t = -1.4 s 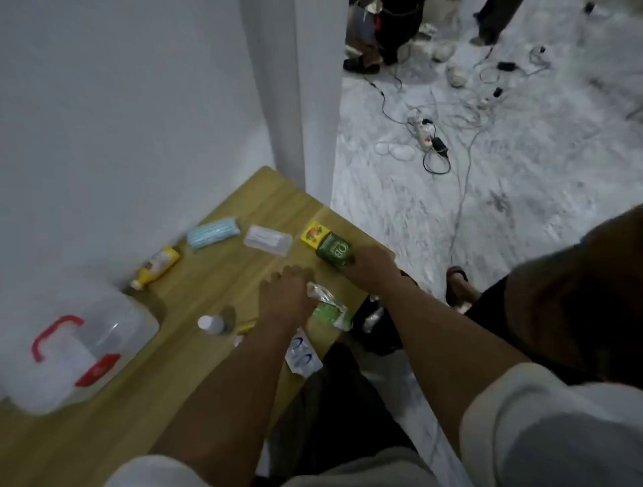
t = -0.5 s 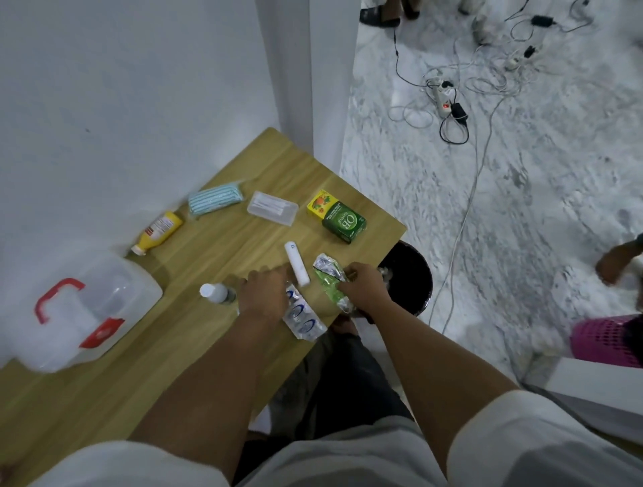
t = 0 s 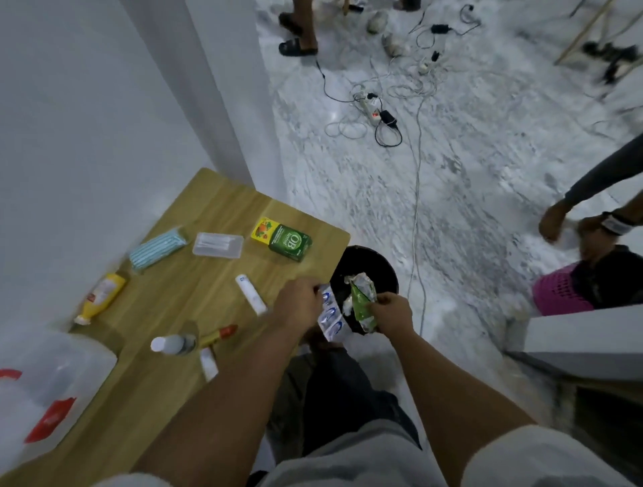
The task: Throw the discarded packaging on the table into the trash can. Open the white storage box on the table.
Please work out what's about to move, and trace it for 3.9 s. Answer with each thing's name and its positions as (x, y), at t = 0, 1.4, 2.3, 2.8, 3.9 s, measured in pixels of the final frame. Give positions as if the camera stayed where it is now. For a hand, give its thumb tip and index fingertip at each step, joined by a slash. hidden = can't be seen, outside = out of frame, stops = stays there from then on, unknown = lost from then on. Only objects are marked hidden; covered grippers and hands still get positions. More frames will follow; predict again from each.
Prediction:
white storage box with clear lid and red latch: (42, 394) (42, 394) (67, 411) (112, 453) (109, 463)
small clear plastic case: (218, 245) (203, 249) (222, 253) stops
left hand: (317, 290)/(323, 292) (81, 305)/(74, 293) (11, 458)/outside outside outside
right hand: (372, 311)/(372, 313) (172, 282)/(179, 263) (48, 424)/(61, 388) (119, 474)/(106, 445) (116, 478)/(106, 471)

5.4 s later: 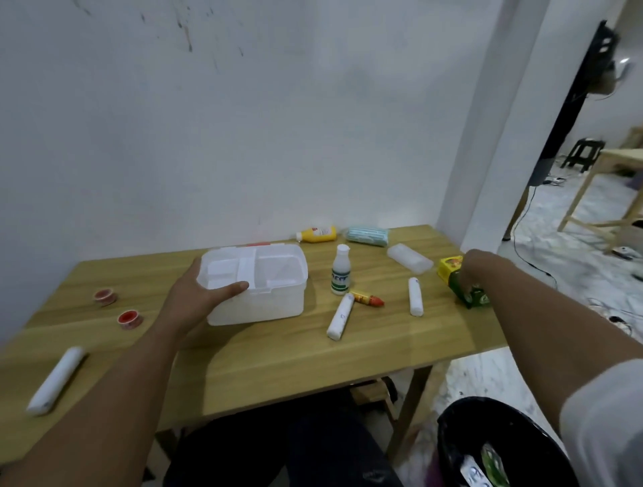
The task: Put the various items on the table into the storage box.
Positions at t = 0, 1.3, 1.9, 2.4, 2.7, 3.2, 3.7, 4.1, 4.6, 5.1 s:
white storage box with clear lid and red latch: (255, 284) (254, 281) (255, 276) (257, 274) (257, 275) (256, 275) (255, 275) (256, 271) (256, 274) (256, 278)
green and yellow carton: (463, 281) (271, 274) stops
small clear plastic case: (410, 258) (410, 258) (406, 255) (402, 252) (373, 198) (273, 259) (262, 267) stops
pack of blue face masks: (367, 236) (367, 236) (367, 236) (367, 236) (367, 236) (367, 236) (367, 236) (361, 235) (342, 204) (280, 273)
right hand: (471, 305)/(479, 283) (278, 276)/(273, 264) (314, 198)/(310, 198) (412, 274)/(424, 265) (375, 214)/(391, 195) (286, 270)/(288, 242) (268, 257)/(270, 244) (371, 240)/(372, 220) (357, 216)/(355, 202) (291, 270)/(283, 260)

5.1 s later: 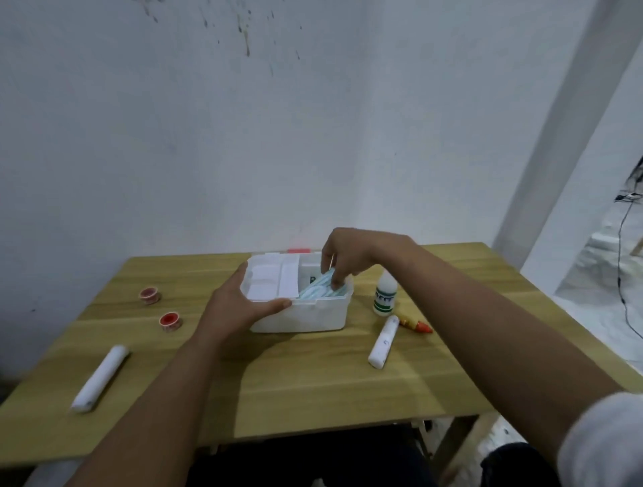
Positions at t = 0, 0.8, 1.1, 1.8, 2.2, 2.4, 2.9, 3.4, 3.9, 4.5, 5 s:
white bottle with green label: (385, 294) (385, 294) (390, 295) (333, 252) (327, 267) stops
yellow bottle with white cap: (360, 242) (360, 242) (360, 242) (360, 242) (360, 242) (360, 242) (351, 250) (368, 238) (330, 277) (337, 282) (337, 282)
right hand: (335, 287)/(327, 274) (319, 266)/(319, 263) (384, 275)/(393, 262) (333, 240)/(337, 227) (311, 237)/(330, 245) (346, 225)/(351, 233) (367, 257)/(366, 248) (371, 225)/(380, 231) (330, 268)/(331, 257) (364, 255)/(361, 251) (414, 321)/(418, 308)

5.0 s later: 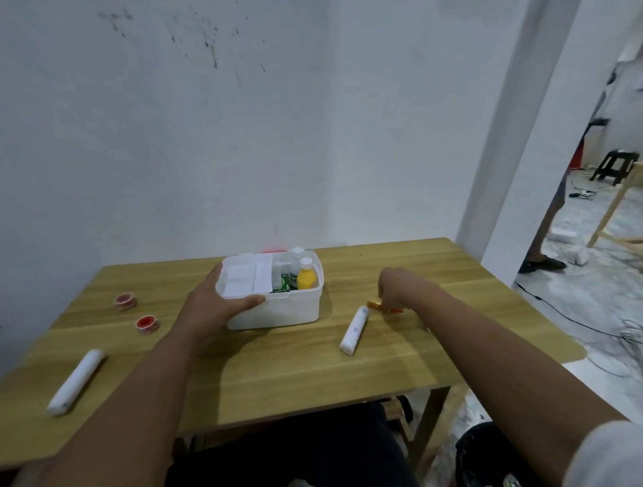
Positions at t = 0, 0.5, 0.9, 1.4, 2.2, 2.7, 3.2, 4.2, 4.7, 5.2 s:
yellow tube with red cap: (385, 306) (354, 299) (327, 294) (291, 286) stops
white gauze roll: (354, 330) (354, 330) (354, 330) (353, 331) (423, 323) (363, 268) (305, 262) (302, 274) (301, 280) (301, 280)
white gauze roll: (428, 304) (428, 304) (428, 304) (428, 304) (436, 322) (374, 268) (315, 245) hidden hidden hidden
red tape roll: (147, 323) (147, 323) (147, 323) (147, 323) (147, 323) (147, 323) (147, 323) (147, 323) (147, 323) (137, 303)
left hand: (263, 296)/(238, 260) (264, 297)/(234, 260) (262, 296)/(235, 258) (264, 296)/(239, 260) (263, 296)/(233, 260) (266, 296)/(236, 260) (265, 298)/(235, 262) (181, 284)/(162, 271) (144, 308)/(130, 299) (150, 307)/(131, 297)
right hand: (382, 309)/(385, 298) (295, 260)/(291, 263) (291, 281)/(287, 281) (344, 317)/(358, 308) (419, 316)/(427, 312) (358, 256)/(369, 248) (298, 250)/(316, 229) (295, 280)/(313, 236) (293, 291)/(299, 249) (295, 294)/(307, 248)

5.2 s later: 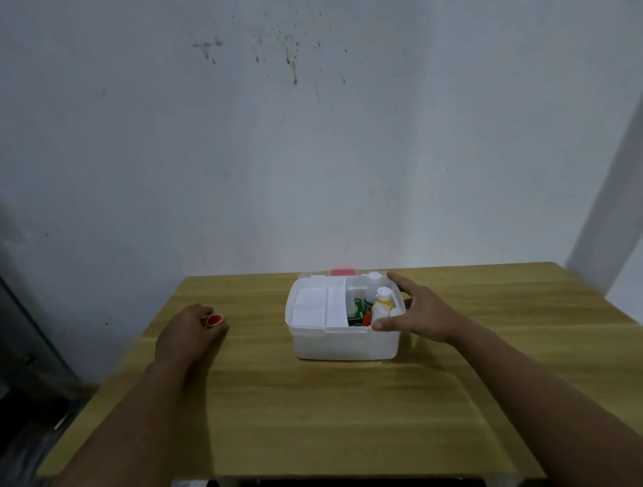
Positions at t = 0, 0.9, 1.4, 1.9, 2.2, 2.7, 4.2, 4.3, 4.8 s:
red tape roll: (214, 320) (227, 321) (311, 311) (309, 313) hidden hidden (314, 316) stops
left hand: (225, 324)/(209, 311) (237, 324)/(231, 313) (322, 314)/(317, 297) (324, 314)/(316, 298) (317, 313)/(317, 309) (318, 314)/(323, 316) (313, 257)/(304, 266) (298, 258)/(289, 272) (301, 251)/(299, 277)
right hand: (374, 329)/(385, 273) (374, 329)/(385, 274) (373, 328)/(383, 276) (374, 326)/(385, 275) (374, 327)/(386, 275) (373, 327)/(387, 274) (382, 292)/(392, 272) (389, 268)/(388, 275) (378, 254)/(376, 282)

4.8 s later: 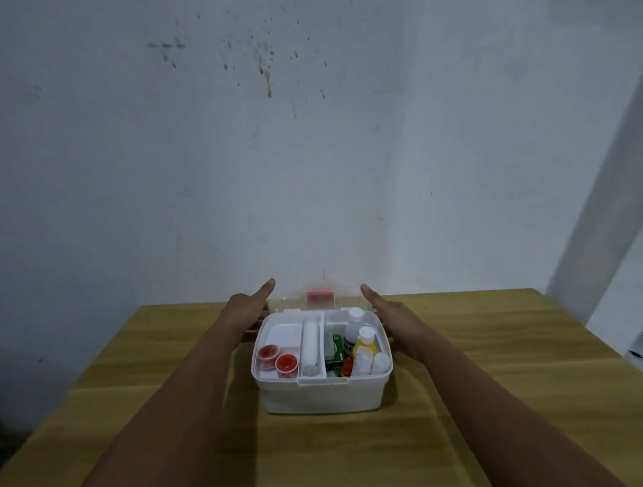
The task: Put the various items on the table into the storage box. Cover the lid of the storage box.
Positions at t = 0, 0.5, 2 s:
white storage box with clear lid and red latch: (321, 362) (320, 370) (342, 312)
left hand: (274, 281)/(271, 310) (254, 249)/(270, 282) (327, 332)/(308, 276)
right hand: (360, 287)/(358, 316) (378, 258)/(361, 271) (353, 330)/(371, 277)

